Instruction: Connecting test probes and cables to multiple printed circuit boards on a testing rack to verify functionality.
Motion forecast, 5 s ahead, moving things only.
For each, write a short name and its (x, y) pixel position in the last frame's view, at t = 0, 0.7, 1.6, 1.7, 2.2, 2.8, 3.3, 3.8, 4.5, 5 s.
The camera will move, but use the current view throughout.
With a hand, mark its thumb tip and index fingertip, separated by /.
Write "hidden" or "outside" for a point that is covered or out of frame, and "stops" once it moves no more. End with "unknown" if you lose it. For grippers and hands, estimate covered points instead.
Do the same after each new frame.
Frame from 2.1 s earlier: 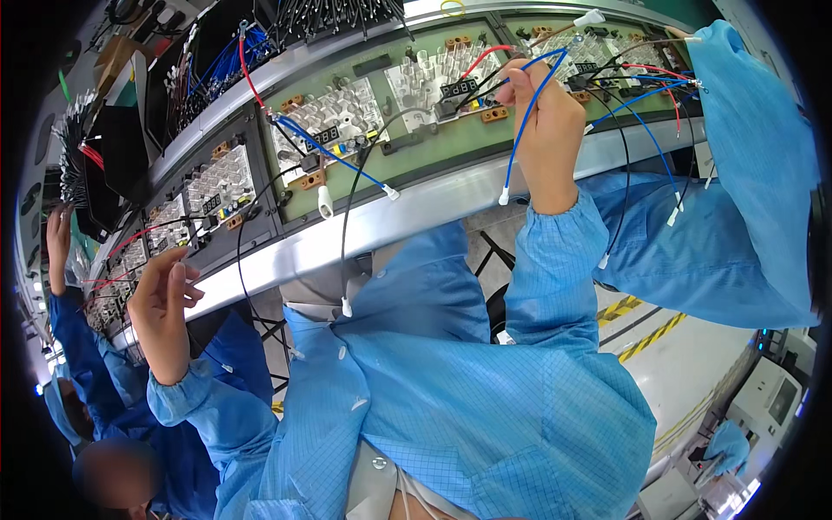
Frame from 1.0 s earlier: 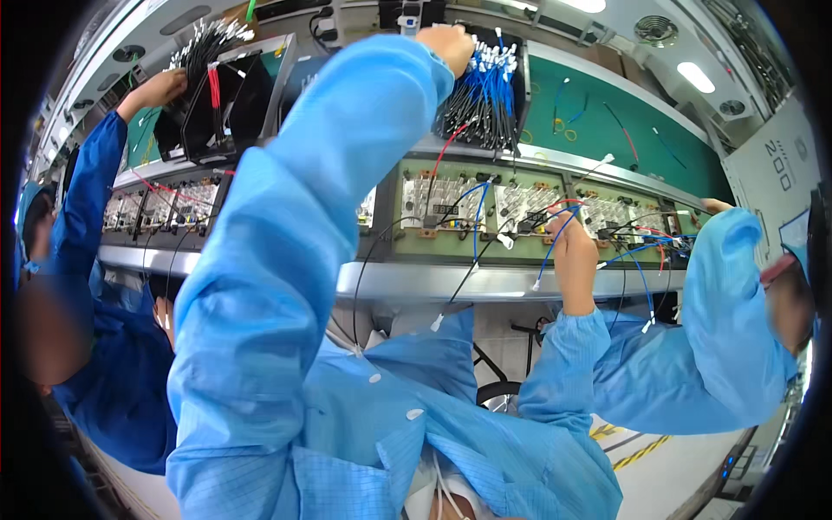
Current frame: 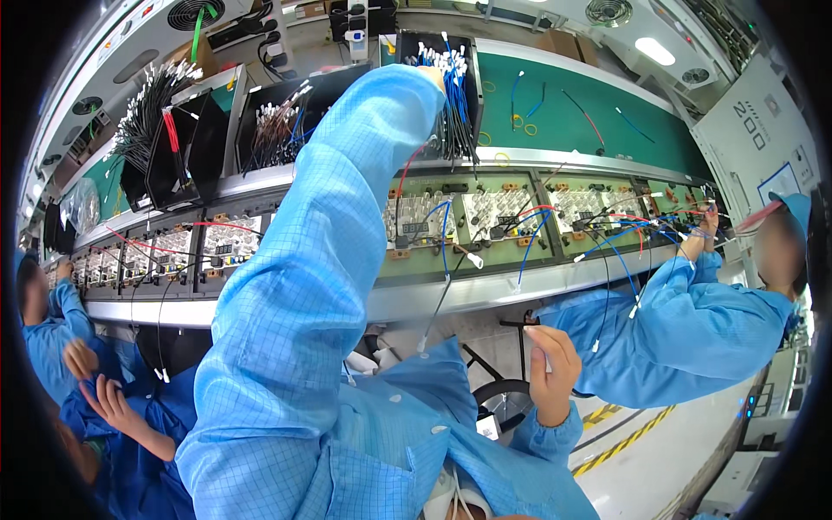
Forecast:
blue wire with white connector: hidden hidden (461, 174) (431, 177) (417, 171) (434, 220) (439, 221) (450, 232) (440, 243) (440, 243)
blue wire with white connector: hidden hidden (517, 221) (501, 224) (610, 316) (600, 313) (597, 308) (591, 226) (551, 216) (546, 202)
left hand: (443, 94)/(429, 89) (476, 22)/(462, 51) (448, 211)/(456, 192) (428, 208)/(436, 193) (420, 207)/(418, 199) (413, 215)/(428, 212) (417, 219)/(430, 214) (432, 230)/(438, 219) (321, 314)/(337, 304) (309, 324)/(320, 318)
right hand: (534, 347)/(531, 330) (564, 290)/(551, 264) (456, 218)/(456, 203) (458, 216)/(455, 203) (603, 299)/(592, 286) (588, 302)/(582, 294) (584, 296)/(579, 289) (561, 221)/(559, 216) (543, 222)/(531, 215) (533, 218)/(527, 216)

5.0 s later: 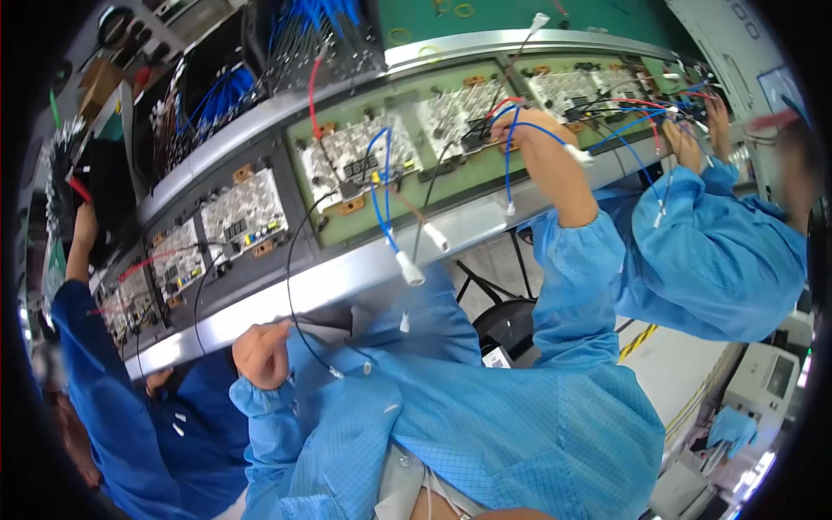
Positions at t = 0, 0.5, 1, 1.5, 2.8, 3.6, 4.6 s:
blue wire with white connector: (533, 126) (546, 179) (584, 174) hidden hidden hidden hidden
left hand: (277, 331)/(284, 325) (256, 321)/(263, 311) (341, 369)/(338, 344) (260, 427)/(266, 422) (245, 395)/(248, 394) (215, 440)/(187, 436) (206, 371)/(190, 355)
right hand: (516, 135)/(506, 133) (538, 161)/(524, 147) (523, 337)/(529, 346) unknown

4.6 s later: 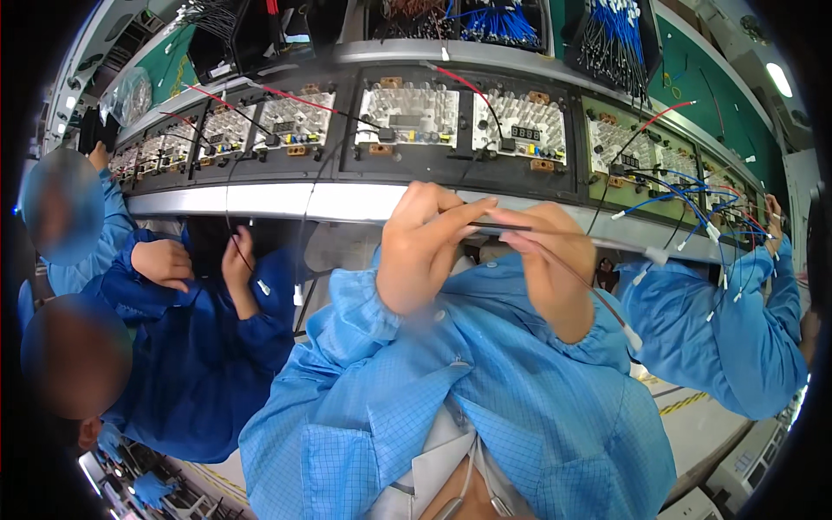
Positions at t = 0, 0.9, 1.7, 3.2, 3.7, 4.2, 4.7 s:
brown wire with white connector: (572, 235) (372, 201) (340, 152) (345, 148) (347, 137) (350, 131) (339, 127)
brown wire with white connector: (578, 277) (568, 140) (550, 139) stops
left hand: (461, 229)/(484, 197) (402, 163)/(410, 152) (380, 138)/(381, 131) (389, 134)/(391, 127) stops
right hand: (511, 232)/(504, 219) (541, 138)/(538, 135) (532, 135)/(528, 132) unknown

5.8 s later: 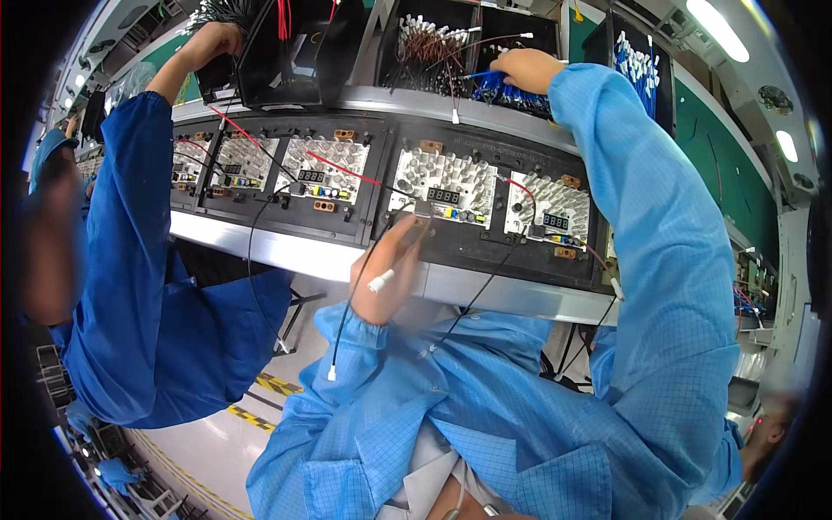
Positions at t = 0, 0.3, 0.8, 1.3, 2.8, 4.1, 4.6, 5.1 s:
brown wire with white connector: (412, 244) (379, 211) stops
forked blue and black wire: hidden (483, 29) (599, 8) (515, 482) (445, 274) (436, 209) (446, 204) (435, 201)
forked blue and black wire: hidden (494, 30) (620, 10) (545, 482) (680, 411) (682, 370) (686, 287) (626, 232)
left hand: (415, 249)/(411, 218) (406, 254)/(404, 225) (406, 324)/(420, 322) (513, 408)/(540, 408) (443, 235)/(445, 225) (422, 216)/(435, 197) (430, 210)/(440, 198) (425, 224)/(429, 199)
right hand: (503, 76)/(493, 68) (501, 33)/(499, 27) outside (554, 459)/(550, 450) (660, 410)/(656, 393) (642, 360)/(651, 347) (669, 266)/(649, 261) (597, 228)/(586, 232)

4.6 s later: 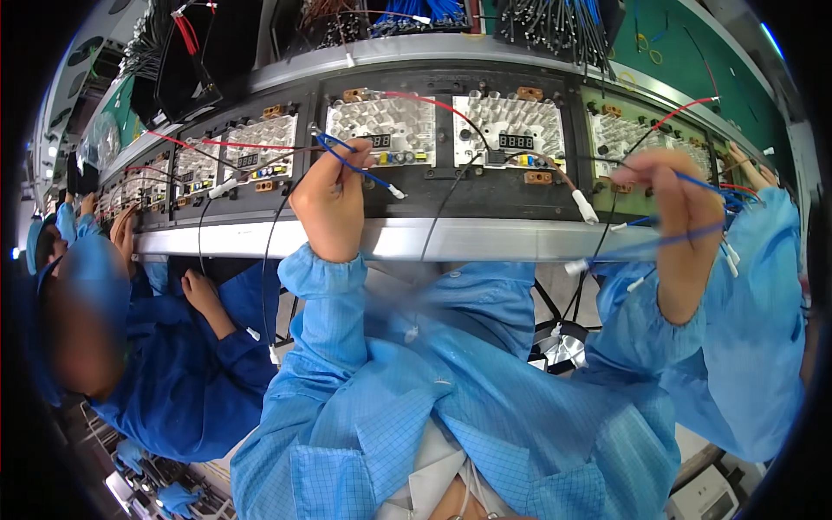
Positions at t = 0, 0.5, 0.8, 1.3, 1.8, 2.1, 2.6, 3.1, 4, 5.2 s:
forked blue and black wire: (335, 144) (319, 144) (340, 124) (405, 96) (392, 104) (310, 149) (316, 151) (310, 142) stops
forked blue and black wire: (702, 195) (593, 127) (590, 121) (589, 106) (583, 103) (546, 107) (529, 123) stops
blue wire with white connector: hidden hidden hidden hidden hidden hidden hidden hidden (652, 215) (334, 228)
blue wire with white connector: hidden hidden hidden hidden hidden hidden hidden hidden (700, 72) (673, 388)
left hand: (353, 159)/(359, 142) (349, 176)/(346, 147) (354, 184)/(347, 158) (396, 175)/(385, 169) (400, 166)/(391, 171) (377, 185)/(386, 190) (380, 190)/(388, 192) (363, 215)/(357, 189) (380, 333)/(399, 293) (369, 191)/(364, 182)
right hand: (670, 168)/(642, 167) (561, 134)/(550, 144) (560, 131)/(548, 142) (558, 121)/(548, 140) (556, 120)/(547, 137) (534, 124)/(531, 128) (551, 81)/(534, 73) outside/(586, 24) (661, 111)/(639, 134) (597, 327)/(593, 302)

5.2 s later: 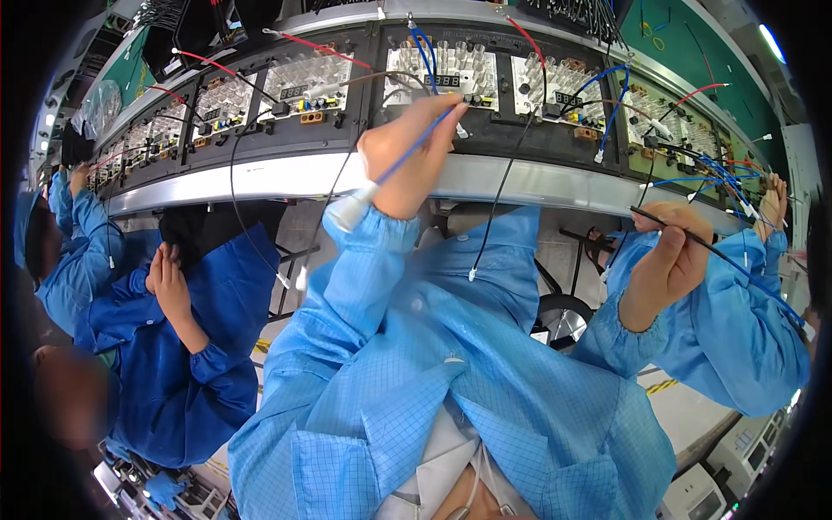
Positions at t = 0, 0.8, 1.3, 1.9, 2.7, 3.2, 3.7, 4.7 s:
blue wire with white connector: (413, 146) (438, 113) (393, 108) (451, 55) (453, 43) (460, 73) (464, 120) (470, 127)
blue wire with white connector: (738, 268) (716, 244) (703, 222) (710, 225) (716, 236) (706, 125) (695, 105) (643, 106)
left hand: (458, 111)/(454, 101) (448, 96)/(443, 87) (444, 97)/(438, 91) (453, 86)/(440, 92) (457, 83)/(441, 88) (456, 88)/(443, 90) (444, 106)/(441, 83) (408, 136)/(415, 125)
right hand: (677, 223)/(665, 210) (649, 227)/(638, 211) (655, 219)/(643, 200) (650, 199)/(648, 187) (650, 197)/(648, 189) (643, 109)/(641, 105) (626, 104)/(626, 101) (579, 97)/(574, 91)

